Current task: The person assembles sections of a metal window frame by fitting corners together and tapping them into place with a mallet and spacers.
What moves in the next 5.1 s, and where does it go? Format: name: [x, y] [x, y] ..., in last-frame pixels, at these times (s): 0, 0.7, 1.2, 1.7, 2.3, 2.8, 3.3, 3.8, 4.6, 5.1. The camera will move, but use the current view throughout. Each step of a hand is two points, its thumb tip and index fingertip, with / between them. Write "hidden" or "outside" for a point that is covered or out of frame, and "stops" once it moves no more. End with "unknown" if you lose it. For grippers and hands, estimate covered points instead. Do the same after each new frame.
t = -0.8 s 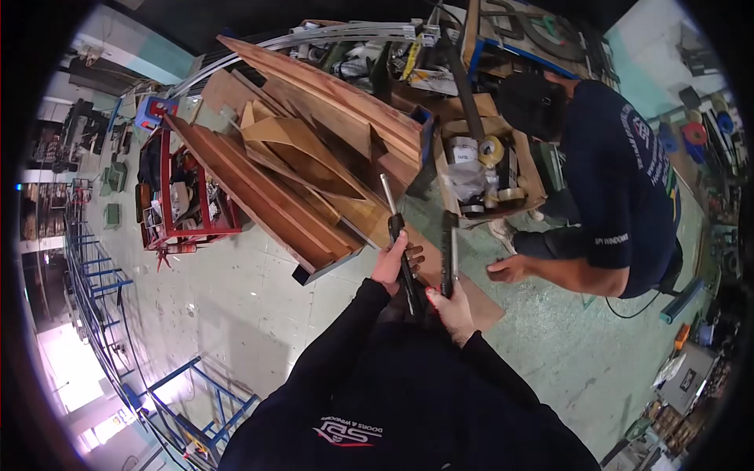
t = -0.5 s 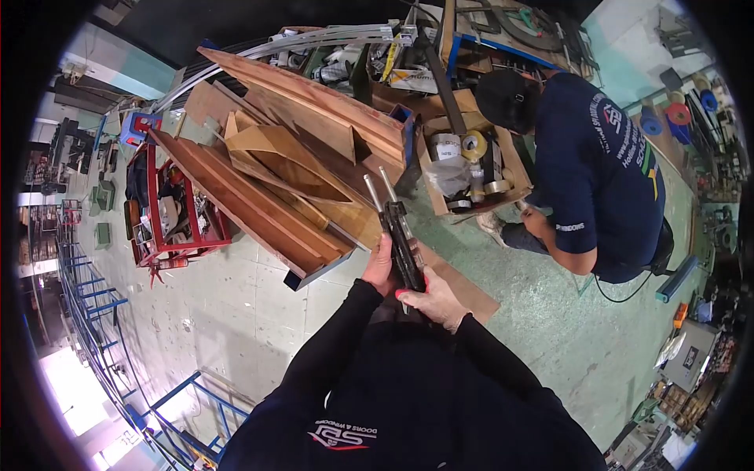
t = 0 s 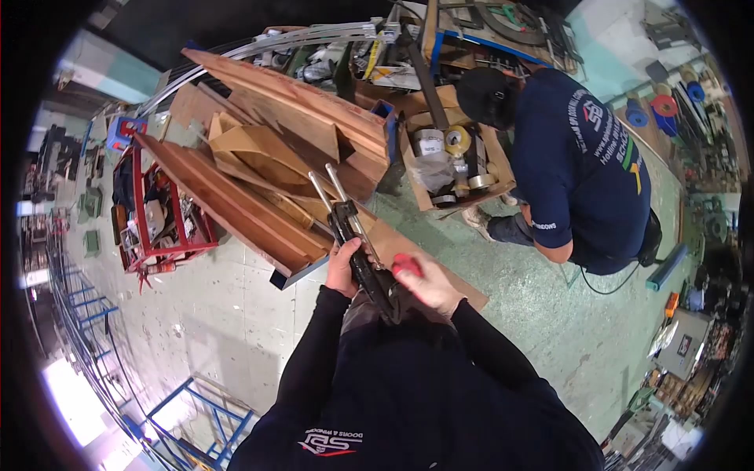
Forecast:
black caulking gun with metal rod: [350, 251] [234, 387] [192, 398] [190, 409] [118, 365] [107, 335] [85, 320] [80, 302] [66, 285] [65, 277]
black and silver caulking gun with metal rod: [360, 240] [224, 380] [191, 394] [189, 406] [117, 361] [106, 332] [85, 318] [79, 300] [66, 283] [65, 275]
left hand: [357, 240]/[360, 242] [242, 404]/[242, 385] [194, 396]/[201, 397] [186, 400]/[189, 401] [117, 360]/[121, 363] [105, 332]/[108, 331] [83, 315]/[87, 318] [78, 298]/[80, 298] [65, 281]/[68, 283] [64, 273]/[65, 273]
right hand: [400, 273]/[402, 261] [220, 337]/[222, 336] [176, 357]/[178, 349] [114, 331]/[116, 329] [109, 298]/[112, 296] [77, 282]/[78, 282] [89, 275]/[90, 273] [62, 271]/[62, 271] [62, 253]/[62, 253] [58, 251]/[59, 250]

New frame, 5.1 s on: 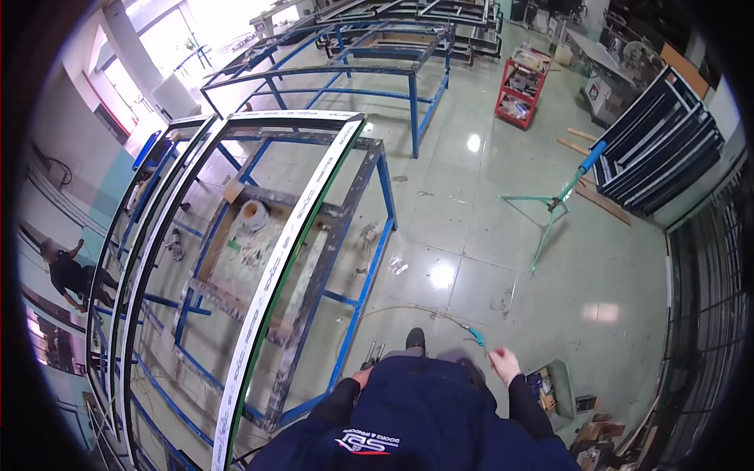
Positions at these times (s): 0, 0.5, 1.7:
black caulking gun with metal rod: [366, 364] [403, 219] hidden
black and silver caulking gun with metal rod: [373, 364] [409, 219] hidden
left hand: [381, 373]/[384, 361] [417, 216]/[412, 235] unknown
right hand: [492, 353]/[495, 352] [527, 242]/[527, 245] [344, 91]/[333, 99]

